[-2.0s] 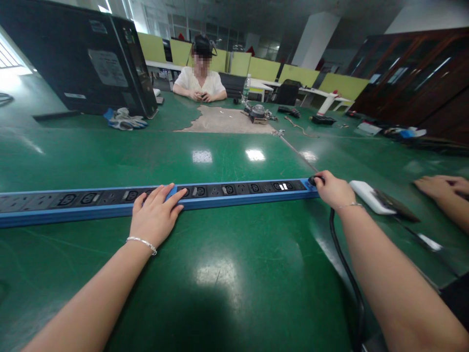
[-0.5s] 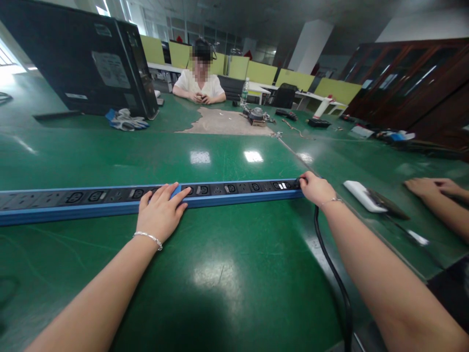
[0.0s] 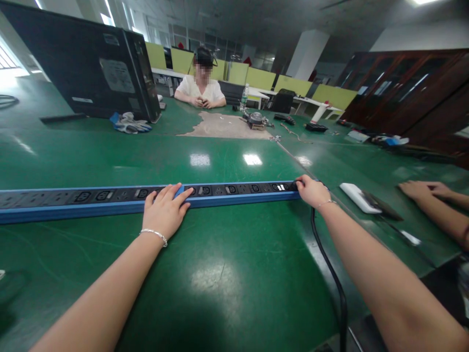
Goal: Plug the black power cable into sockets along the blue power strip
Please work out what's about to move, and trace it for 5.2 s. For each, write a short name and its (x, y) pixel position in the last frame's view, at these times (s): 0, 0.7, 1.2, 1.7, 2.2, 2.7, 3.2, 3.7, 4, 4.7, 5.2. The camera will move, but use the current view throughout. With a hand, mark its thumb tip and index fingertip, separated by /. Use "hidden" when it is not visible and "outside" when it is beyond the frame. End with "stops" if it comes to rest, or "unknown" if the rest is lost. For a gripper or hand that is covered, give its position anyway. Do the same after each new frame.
black power cable: (325, 256) (291, 263) (291, 259) (291, 261) (297, 244) (250, 257) (249, 258) (252, 257) (251, 255) (241, 254) (238, 258)
left hand: (187, 203)/(191, 191) (187, 203)/(191, 191) (187, 203)/(191, 191) (187, 203)/(192, 191) (187, 203)/(192, 191) (186, 204)/(190, 188) (186, 203)/(183, 183) (185, 203)/(183, 184) unknown
right hand: (299, 183)/(298, 182) (270, 183)/(269, 183) (268, 184)/(268, 185) (267, 184)/(267, 186) (283, 156)/(281, 156) (222, 182)/(223, 183) (221, 182)/(222, 183) (219, 182)/(221, 183) (218, 181)/(219, 182) (219, 181)/(221, 187) (235, 189)/(231, 182)

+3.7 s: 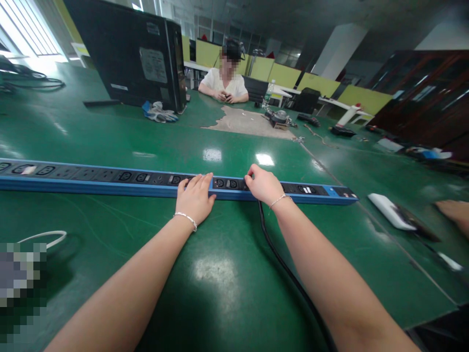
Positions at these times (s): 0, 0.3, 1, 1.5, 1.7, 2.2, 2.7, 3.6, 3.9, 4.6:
black power cable: (277, 254) (275, 252) (265, 250) (262, 253) (263, 253) (287, 243) (198, 261) (207, 260) (204, 245) (151, 259)
right hand: (247, 176)/(248, 178) (246, 176)/(246, 177) (247, 176)/(247, 182) (261, 185)/(256, 178) stops

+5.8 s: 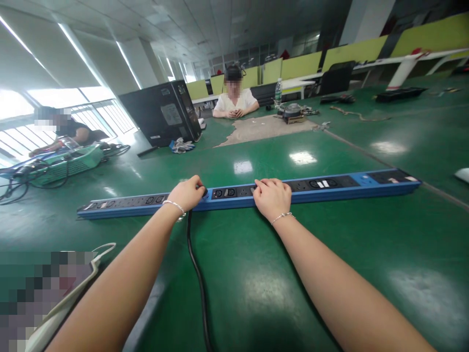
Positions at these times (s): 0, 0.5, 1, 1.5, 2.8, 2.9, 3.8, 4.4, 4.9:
black power cable: (195, 266) (193, 255) (196, 240) (197, 244) (253, 247) (255, 250) (281, 237) (329, 247) (322, 251)
left hand: (204, 188)/(202, 190) (206, 190)/(203, 191) (199, 187)/(205, 189) (191, 190)/(195, 193) (191, 191)/(195, 193) (192, 191)/(195, 192) (216, 194)/(215, 189) stops
right hand: (260, 187)/(256, 183) (259, 188)/(255, 183) (227, 203)/(221, 189) (198, 198)/(195, 190) (240, 193)/(238, 184) (241, 194)/(239, 184) (268, 167)/(271, 156) (306, 182)/(304, 173) (298, 184)/(296, 174)

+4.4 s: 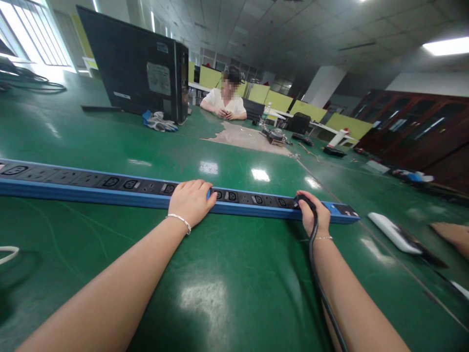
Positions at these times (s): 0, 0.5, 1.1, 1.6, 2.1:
black power cable: (312, 262) (309, 266) (311, 267) (311, 279) (312, 281)
right hand: (300, 201)/(298, 193) (297, 202)/(294, 192) (296, 203)/(294, 194) (295, 207)/(293, 195) (294, 199)/(295, 202)

